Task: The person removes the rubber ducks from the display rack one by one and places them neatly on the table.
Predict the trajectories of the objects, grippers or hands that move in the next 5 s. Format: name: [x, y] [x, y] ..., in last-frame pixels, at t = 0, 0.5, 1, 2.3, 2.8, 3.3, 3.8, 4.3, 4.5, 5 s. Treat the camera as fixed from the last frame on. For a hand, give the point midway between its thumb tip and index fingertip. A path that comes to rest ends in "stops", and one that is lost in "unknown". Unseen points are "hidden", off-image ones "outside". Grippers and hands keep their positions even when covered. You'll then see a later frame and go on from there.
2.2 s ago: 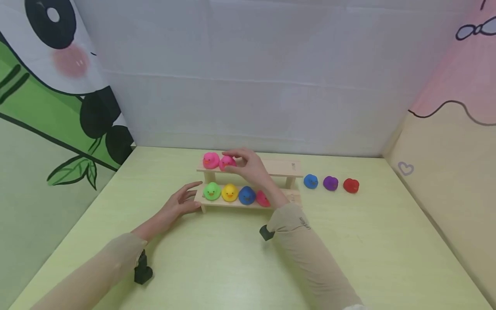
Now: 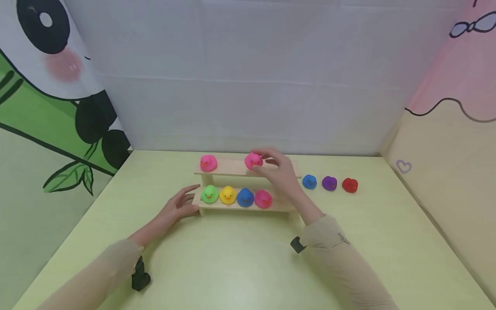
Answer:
pink rubber duck: [253, 161] [286, 182] [305, 198] [314, 203] stops
right hand: [246, 159] [279, 181] [299, 197] [309, 203] [308, 203] [308, 203] [308, 203] [308, 200] [309, 193] [304, 163]

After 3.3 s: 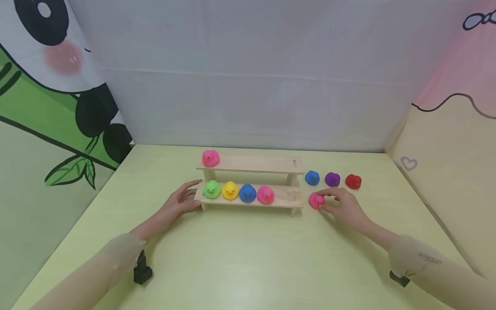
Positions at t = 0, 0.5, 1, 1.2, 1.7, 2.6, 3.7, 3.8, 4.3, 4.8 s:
right hand: [311, 200] [311, 200] [311, 197] [312, 191] [307, 160] [236, 139] [198, 150] [198, 153] stops

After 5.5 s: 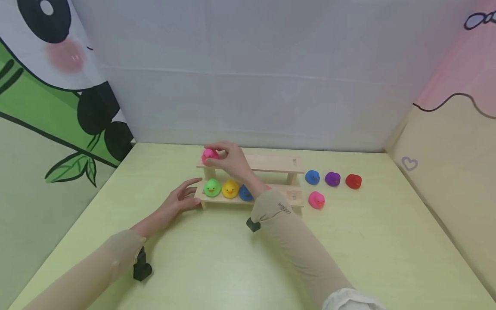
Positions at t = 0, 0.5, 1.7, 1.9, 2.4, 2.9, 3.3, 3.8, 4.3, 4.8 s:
pink rubber duck: [209, 156] [212, 153] [292, 172] [306, 177] [327, 188] [338, 194] [339, 199] stops
right hand: [199, 154] [203, 149] [284, 168] [298, 175] [320, 189] [331, 194] [334, 198] stops

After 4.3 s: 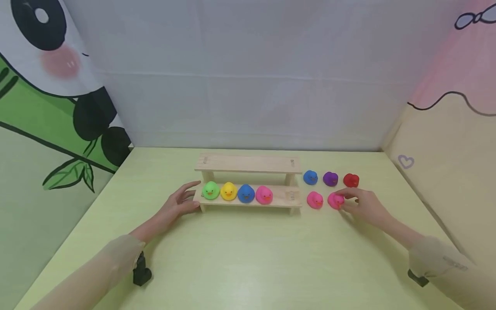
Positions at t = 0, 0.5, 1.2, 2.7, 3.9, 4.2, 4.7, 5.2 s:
pink rubber duck: [264, 195] [264, 195] [264, 195] [264, 195] [297, 180] [316, 177] [343, 179] [355, 188]
right hand: [330, 199] [329, 198] [314, 169] [257, 195] [294, 181] [312, 179] [338, 181] [350, 188]

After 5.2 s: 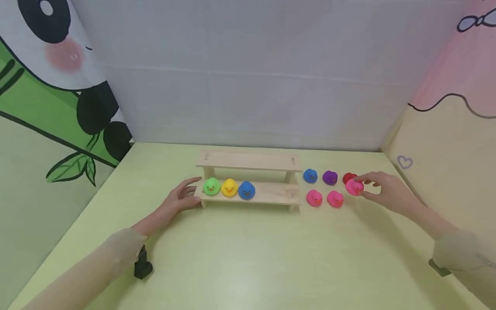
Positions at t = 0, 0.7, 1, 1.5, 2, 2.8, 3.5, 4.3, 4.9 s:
pink rubber duck: [354, 187] [356, 200] stops
right hand: [350, 187] [351, 201] [350, 201] [350, 201] [344, 181] [263, 164] [237, 188] stops

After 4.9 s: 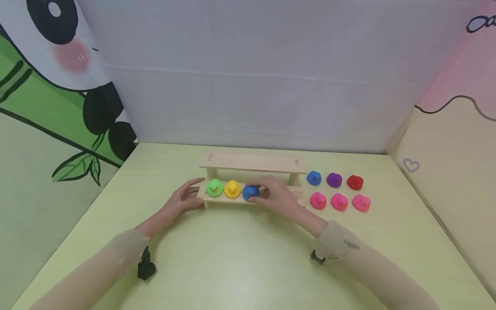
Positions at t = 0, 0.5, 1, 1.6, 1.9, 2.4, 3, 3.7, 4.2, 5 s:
blue rubber duck: [251, 193] [262, 189] [277, 195] [293, 209] [303, 217] [315, 227] [322, 230] stops
right hand: [241, 192] [253, 189] [269, 196] [286, 209] [295, 218] [307, 227] [314, 230] unknown

